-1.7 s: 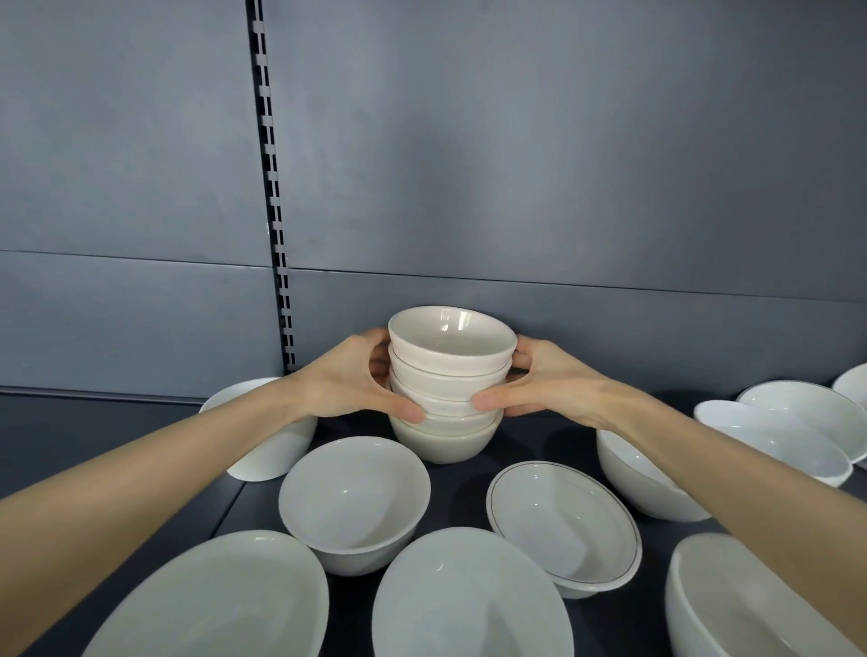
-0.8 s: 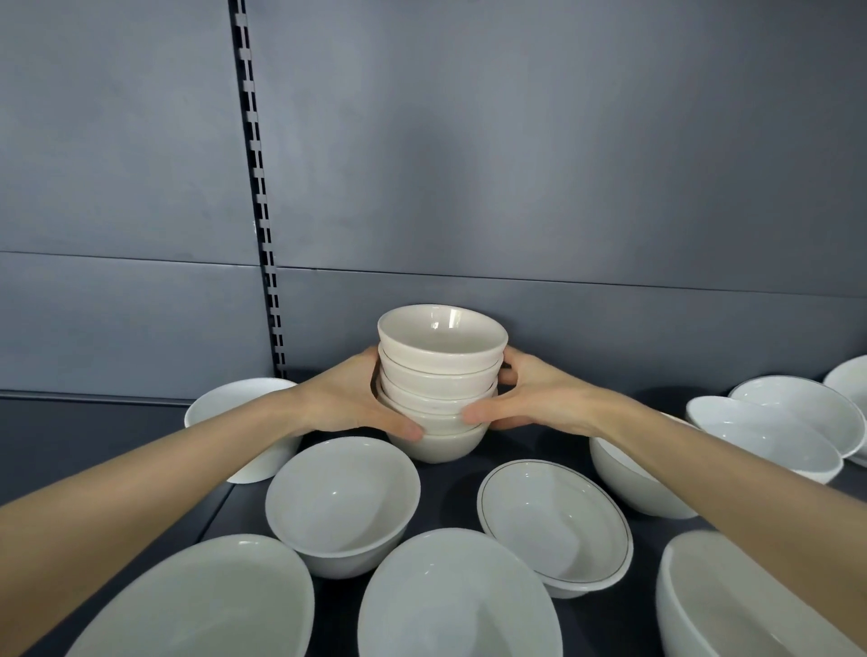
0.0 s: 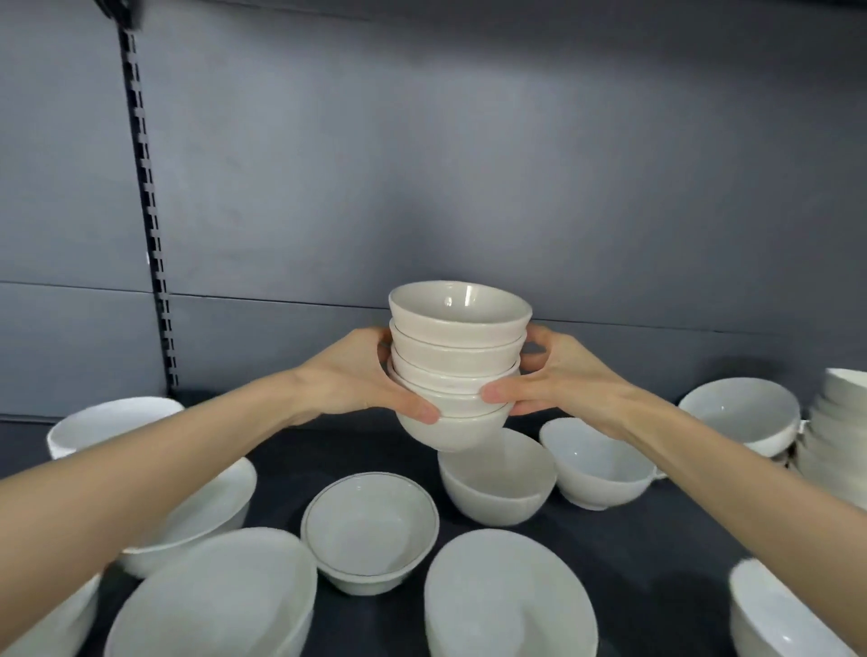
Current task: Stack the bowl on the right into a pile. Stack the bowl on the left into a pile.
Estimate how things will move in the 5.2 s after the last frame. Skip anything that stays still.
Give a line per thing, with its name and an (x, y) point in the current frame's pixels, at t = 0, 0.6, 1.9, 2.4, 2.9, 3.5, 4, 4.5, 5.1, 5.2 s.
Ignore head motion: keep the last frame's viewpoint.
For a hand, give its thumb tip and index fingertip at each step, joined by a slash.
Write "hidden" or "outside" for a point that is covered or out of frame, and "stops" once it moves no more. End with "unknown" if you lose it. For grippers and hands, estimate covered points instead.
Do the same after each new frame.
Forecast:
stack of small cream bowls: (458, 363) (509, 405) (505, 412) (472, 394) (458, 383) stops
small cream bowl: (499, 480) (499, 480) (497, 500) (467, 476) (453, 462) (455, 463) (455, 462) (464, 457) stops
left hand: (430, 420)/(439, 354) (499, 471)/(495, 398) (495, 490)/(488, 391) (458, 459)/(457, 382) (452, 435)/(443, 371) (455, 423)/(446, 376) (464, 422)/(443, 379) (431, 387)/(410, 366) (689, 534)/(634, 423) outside/(661, 531)
right hand: (482, 401)/(485, 336) (544, 446)/(533, 383) (539, 450)/(527, 395) (498, 422)/(491, 380) (478, 409)/(475, 369) (478, 399)/(476, 373) (477, 398)/(476, 373) (522, 393)/(532, 345) (808, 528)/(758, 425) (854, 639)/(783, 513)

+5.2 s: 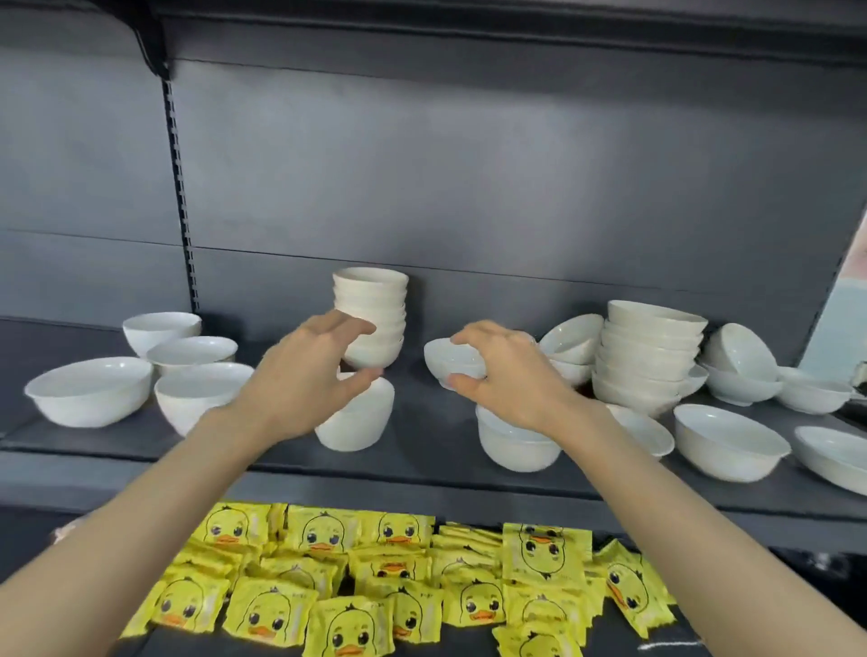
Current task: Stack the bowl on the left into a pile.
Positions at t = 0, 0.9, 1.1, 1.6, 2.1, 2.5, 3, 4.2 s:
deep white bowl: (358, 416) (352, 411) (332, 391) (213, 344) (213, 369) (216, 370) (157, 302) (171, 293)
deep white bowl: (198, 394) (198, 394) (198, 394) (198, 394) (198, 394) (197, 414) (142, 350) (159, 317)
left hand: (382, 362)/(371, 322) (345, 443)/(321, 405) (323, 423)/(296, 379) (203, 365)/(176, 326) (179, 392)/(168, 354) (196, 419)/(164, 356) (142, 357)/(97, 285) (155, 323)/(153, 298)
right hand: (447, 368)/(449, 330) (358, 421)/(375, 384) (345, 400)/(357, 360) (230, 355)/(249, 315) (220, 377)/(247, 342) (210, 383)/(245, 344) (157, 319)/(198, 278) (163, 305)/(198, 286)

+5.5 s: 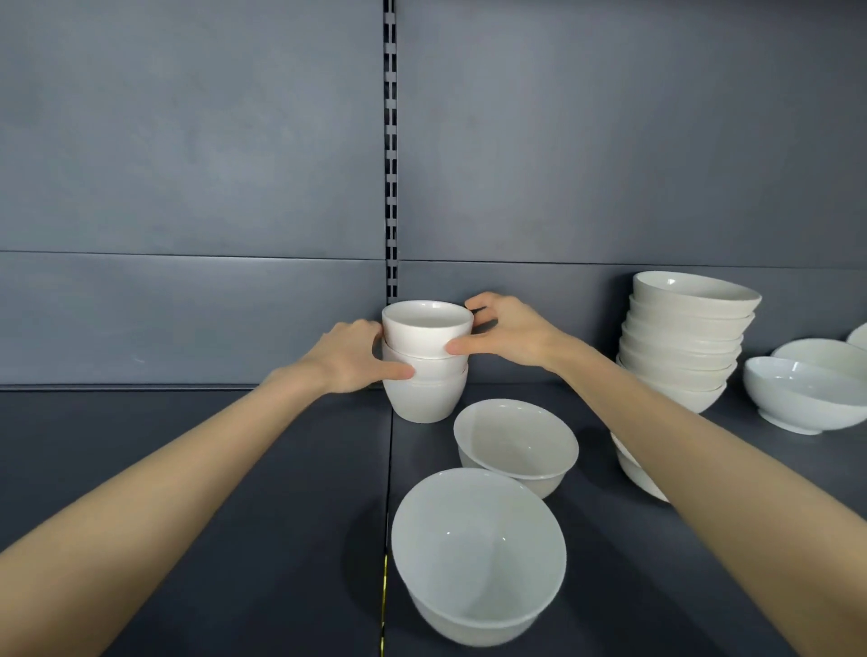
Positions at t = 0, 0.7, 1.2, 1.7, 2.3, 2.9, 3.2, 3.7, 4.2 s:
deep white bowl: (425, 400) (396, 382) stops
white flared-rim bowl: (478, 553) (478, 553) (486, 564) (541, 447) (523, 422) (579, 394) (844, 413) outside outside
white flared-rim bowl: (515, 444) (515, 444) (515, 444) (515, 444) (515, 444) (575, 459) (833, 495) outside outside
left hand: (412, 370)/(388, 348) (491, 414)/(462, 359) outside/(401, 524) (539, 518)/(483, 419) (520, 456)/(484, 393) (575, 464)/(527, 368) (841, 498)/(760, 372) outside outside
right hand: (447, 348)/(460, 315) (572, 415)/(554, 360) (557, 609)/(536, 528) (599, 494)/(609, 416) (566, 436)/(558, 398) (643, 413)/(627, 367) outside outside outside

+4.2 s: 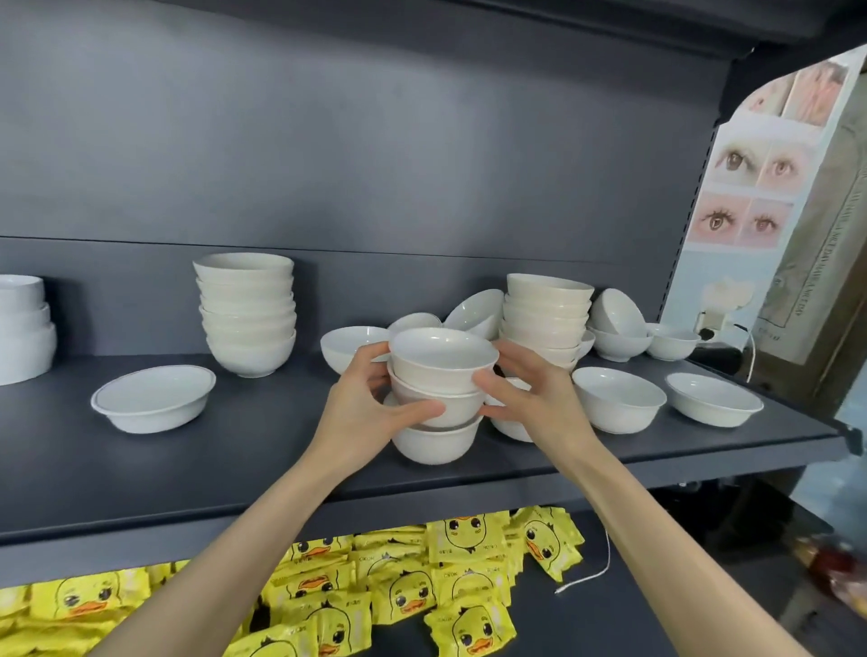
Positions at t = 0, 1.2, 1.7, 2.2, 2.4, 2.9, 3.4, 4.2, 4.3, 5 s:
white flared-rim bowl: (442, 359) (413, 369) (373, 353) (374, 353) (380, 340) (591, 327) (675, 326) (635, 341) stops
white flared-rim bowl: (439, 406) (432, 407) (375, 388) (369, 387) (375, 376) (615, 371) (723, 361) (681, 371) (684, 374) (683, 379)
white flared-rim bowl: (436, 442) (406, 436) (373, 419) (374, 419) (377, 410) (562, 405) (636, 392) (603, 399) stops
white flared-rim bowl: (619, 400) (619, 400) (619, 400) (619, 400) (619, 400) (619, 400) (619, 400) (619, 400) (619, 400) (626, 418)
left hand: (442, 408)/(408, 342) (431, 436)/(369, 369) (371, 420)/(345, 364) (365, 423)/(348, 374) (371, 410)/(352, 356) (584, 405)/(545, 344) (685, 391)/(634, 341) (679, 396)/(610, 368) (679, 397)/(612, 369) (638, 408)/(603, 371)
right hand: (476, 369)/(478, 340) (441, 388)/(449, 346) (391, 386)/(405, 351) (386, 396)/(398, 352) (396, 387)/(405, 343) (623, 380)/(616, 332) (701, 368)/(694, 334) (654, 376)/(637, 345) (654, 377)/(644, 348) (670, 375)/(656, 342)

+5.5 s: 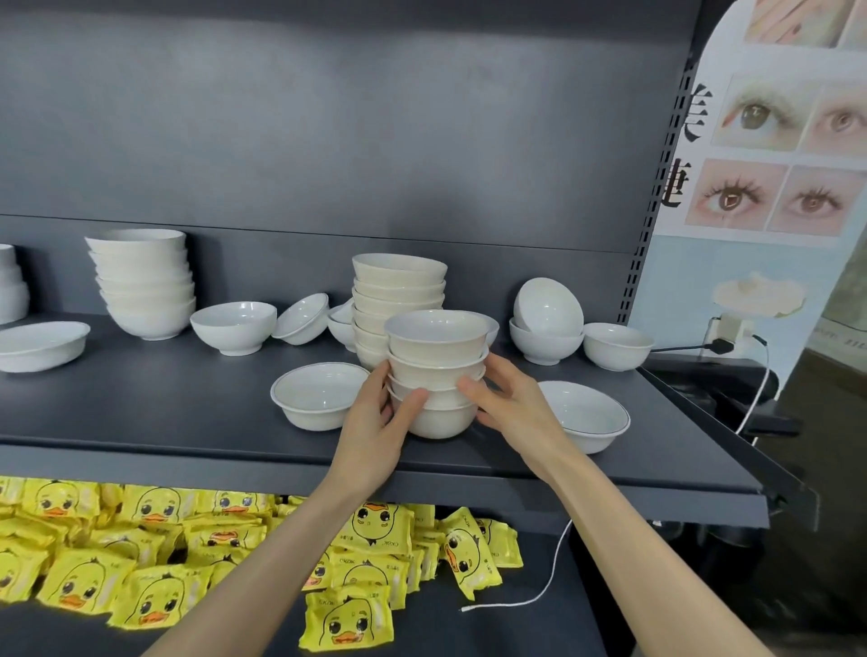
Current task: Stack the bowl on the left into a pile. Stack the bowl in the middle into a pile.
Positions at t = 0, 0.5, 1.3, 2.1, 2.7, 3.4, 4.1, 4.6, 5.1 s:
white flared-rim bowl: (438, 337) (441, 337) (442, 337) (200, 274) (122, 296) stops
white flared-rim bowl: (436, 377) (440, 377) (440, 376) (200, 310) (124, 328) (116, 325) stops
white flared-rim bowl: (436, 400) (439, 400) (439, 399) (199, 335) (123, 347) (117, 343) stops
white flared-rim bowl: (439, 421) (439, 422) (439, 422) (202, 362) (127, 369) (119, 363) (123, 361) stops
left hand: (422, 388)/(406, 349) (422, 385)/(403, 348) (440, 406)/(406, 347) (180, 345)/(165, 287) (97, 352)/(88, 311) (90, 346)/(85, 325) (142, 293)/(149, 252) (332, 335)/(322, 288) (389, 311)/(358, 270)
right hand: (457, 376)/(459, 347) (459, 378)/(468, 351) (455, 382)/(465, 349) (201, 318)/(218, 298) (112, 329)/(148, 312) (101, 326)/(147, 319) (270, 298)/(294, 262) (416, 343)/(427, 313) (405, 344)/(430, 305)

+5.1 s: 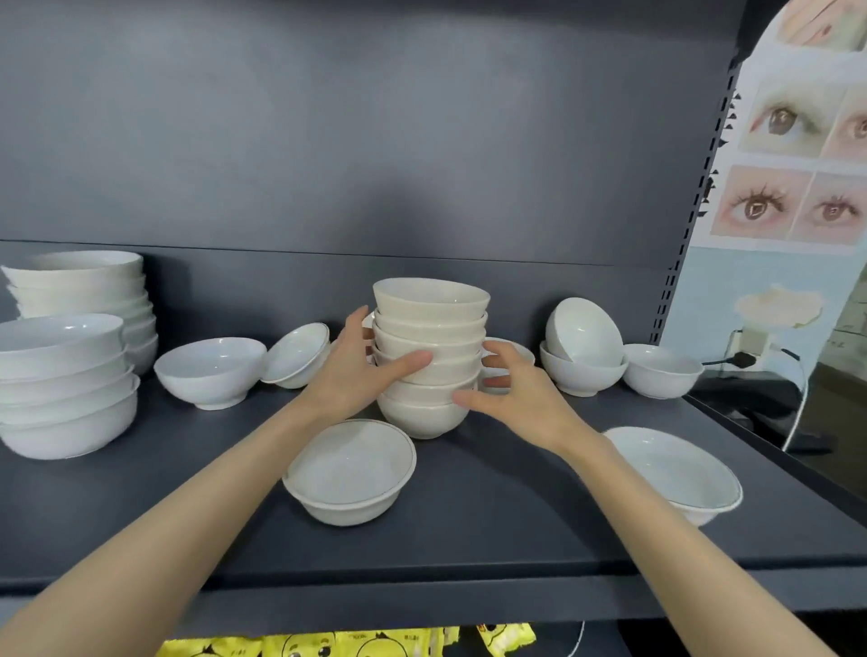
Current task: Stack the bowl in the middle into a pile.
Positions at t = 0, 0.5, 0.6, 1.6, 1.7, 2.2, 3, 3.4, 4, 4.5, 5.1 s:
stack of large cream bowls: (429, 356) (430, 354) (430, 355) (436, 342) (439, 331) (311, 289) outside outside outside outside outside
left hand: (427, 354)/(378, 301) (444, 354)/(397, 309) (444, 354)/(398, 308) (444, 340)/(418, 314) (449, 328)/(422, 302) (316, 272)/(289, 250) outside outside outside outside outside
right hand: (449, 396)/(469, 341) (426, 397)/(460, 330) (419, 399)/(457, 335) (434, 383)/(461, 331) (441, 372)/(467, 317) (315, 345)/(360, 266) outside outside outside outside outside

